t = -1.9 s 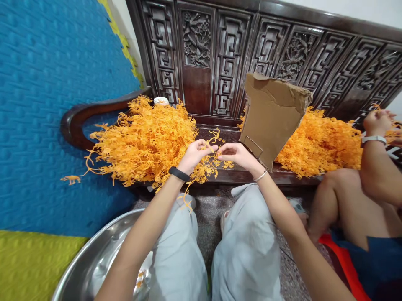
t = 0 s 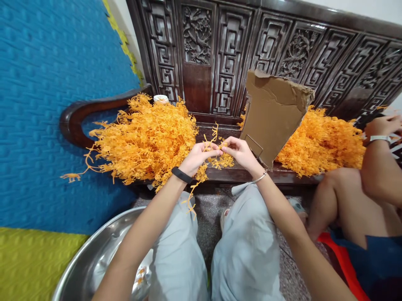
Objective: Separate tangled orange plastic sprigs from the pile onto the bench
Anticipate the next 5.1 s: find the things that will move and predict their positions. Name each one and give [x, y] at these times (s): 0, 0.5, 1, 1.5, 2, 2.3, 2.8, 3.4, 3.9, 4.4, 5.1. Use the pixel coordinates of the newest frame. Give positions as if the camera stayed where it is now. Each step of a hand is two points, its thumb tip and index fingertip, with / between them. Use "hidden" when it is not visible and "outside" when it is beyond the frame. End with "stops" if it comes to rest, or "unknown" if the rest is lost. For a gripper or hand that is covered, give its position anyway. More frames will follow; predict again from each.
long orange plastic sprig: [202, 167] [205, 165] [206, 168] [210, 166] [213, 166] [207, 166] [207, 163] [200, 164] stops
small orange plastic piece: hidden hidden hidden hidden hidden [237, 144] [227, 139] hidden hidden hidden hidden
left hand: [224, 152]/[219, 150] [221, 150]/[218, 155] [218, 154]/[210, 159] [218, 151]/[212, 156] [220, 151]/[213, 156] [211, 145]/[202, 154] [210, 143]/[204, 148] [199, 139]/[196, 141] [199, 141]/[196, 143] [211, 146]/[208, 147] [213, 145]/[207, 145]
right hand: [220, 149]/[223, 149] [221, 152]/[223, 152] [220, 155]/[221, 156] [224, 150]/[225, 150] [228, 150]/[230, 151] [236, 150]/[237, 150] [229, 142]/[229, 136] [235, 138]/[240, 136] [231, 143]/[228, 137] [219, 154]/[213, 148] [218, 152]/[213, 150]

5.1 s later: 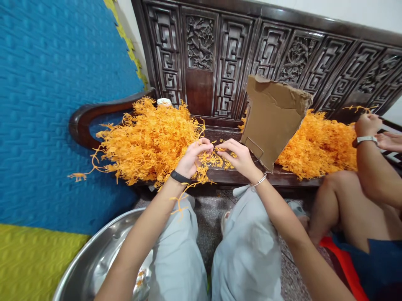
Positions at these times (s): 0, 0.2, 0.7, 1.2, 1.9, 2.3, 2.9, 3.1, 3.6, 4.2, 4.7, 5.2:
left hand: [215, 147]/[209, 146] [221, 151]/[212, 147] [224, 157]/[223, 154] [228, 162]/[225, 157] [225, 156]/[223, 156] [223, 158]/[223, 159] [221, 157]/[222, 159] [220, 156]/[220, 158] [204, 145]/[200, 148] [207, 139]/[212, 138] [211, 142]/[212, 143] [215, 146]/[216, 142]
right hand: [220, 153]/[214, 151] [220, 153]/[218, 156] [225, 150]/[223, 152] [223, 156]/[225, 158] [224, 152]/[226, 155] [222, 153]/[225, 157] [225, 152]/[227, 158] [224, 152]/[226, 157] [240, 136]/[241, 145] [242, 136]/[244, 135] [233, 153]/[233, 145] [226, 144]/[222, 154]

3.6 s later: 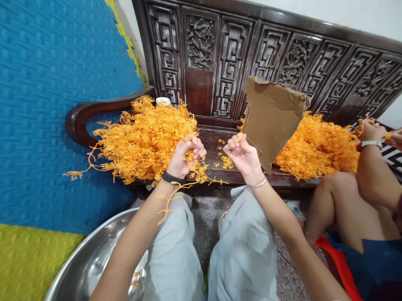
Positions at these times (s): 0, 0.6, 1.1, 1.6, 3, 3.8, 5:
long orange plastic sprig: [196, 167] [198, 165] [200, 164] [200, 164] [202, 167] stops
left hand: [203, 145]/[199, 147] [206, 138]/[211, 138] [210, 141]/[211, 143] [214, 146]/[215, 142] [220, 151]/[218, 152] [219, 149]/[218, 150] [222, 156]/[222, 159]
right hand: [239, 136]/[240, 145] [241, 136]/[243, 135] [232, 153]/[232, 145] [225, 144]/[221, 154] [219, 149]/[223, 148] [218, 152]/[217, 150] [220, 154]/[220, 155]

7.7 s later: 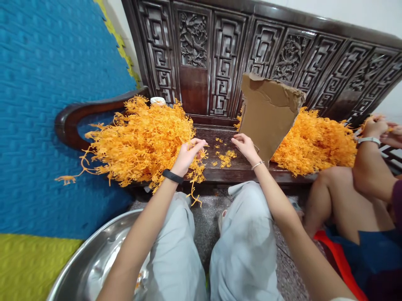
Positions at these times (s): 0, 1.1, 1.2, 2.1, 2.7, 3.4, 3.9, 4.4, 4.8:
long orange plastic sprig: [197, 167] [200, 170] [199, 170] [206, 168] [201, 170] [203, 169] [201, 174] [202, 176] [205, 181]
small orange plastic piece: hidden hidden hidden hidden hidden hidden hidden [218, 157] [238, 140]
left hand: [207, 141]/[208, 146] [215, 146]/[212, 152] [214, 146]/[212, 149] [214, 148]/[212, 148] [217, 154]/[217, 154] [218, 157]/[218, 158] [221, 166]/[217, 171] [217, 162]/[216, 164] [217, 166]/[215, 171]
right hand: [231, 140]/[233, 138] [214, 153]/[215, 155] [215, 153]/[215, 155] [221, 144]/[222, 144] [217, 151]/[221, 149] [212, 159]/[216, 163] [217, 164]/[221, 172] [220, 155]/[220, 164] [241, 134]/[240, 150]

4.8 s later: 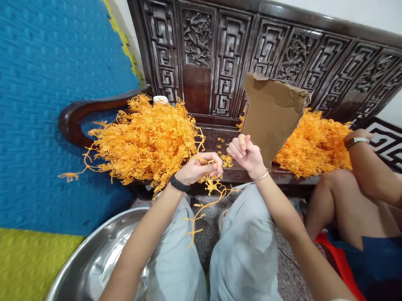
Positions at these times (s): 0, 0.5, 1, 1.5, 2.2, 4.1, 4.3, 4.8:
long orange plastic sprig: [209, 181] [210, 175] [211, 171] [209, 170] [209, 164] hidden hidden hidden
small orange plastic piece: [242, 140] [238, 137] [234, 143] hidden hidden hidden hidden hidden
left hand: [221, 167]/[218, 171] [227, 158]/[225, 163] [222, 152]/[220, 155] [216, 144]/[217, 150] [214, 145]/[213, 145] unknown
right hand: [246, 134]/[244, 150] [240, 135]/[234, 138] [236, 140]/[237, 139] [229, 141]/[228, 142] [218, 157]/[219, 159] [201, 175]/[201, 177] [201, 176]/[199, 178] [180, 190]/[184, 196]

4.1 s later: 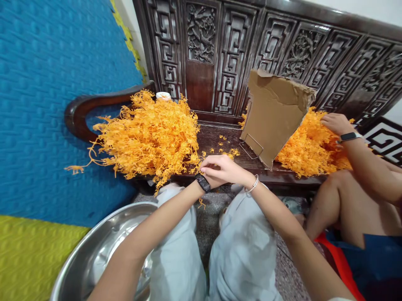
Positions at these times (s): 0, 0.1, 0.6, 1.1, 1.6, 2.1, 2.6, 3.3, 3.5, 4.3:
long orange plastic sprig: hidden hidden hidden hidden [202, 163] [200, 166] [209, 170] [200, 160] [198, 158] [203, 160]
right hand: [202, 171]/[202, 173] [202, 171]/[200, 174] [181, 185]/[185, 191] [221, 138]/[220, 142] [227, 138]/[224, 140] [224, 140]/[220, 134] [232, 149]/[231, 143] [225, 134]/[223, 130] [219, 131]/[219, 124] [220, 138]/[224, 135]

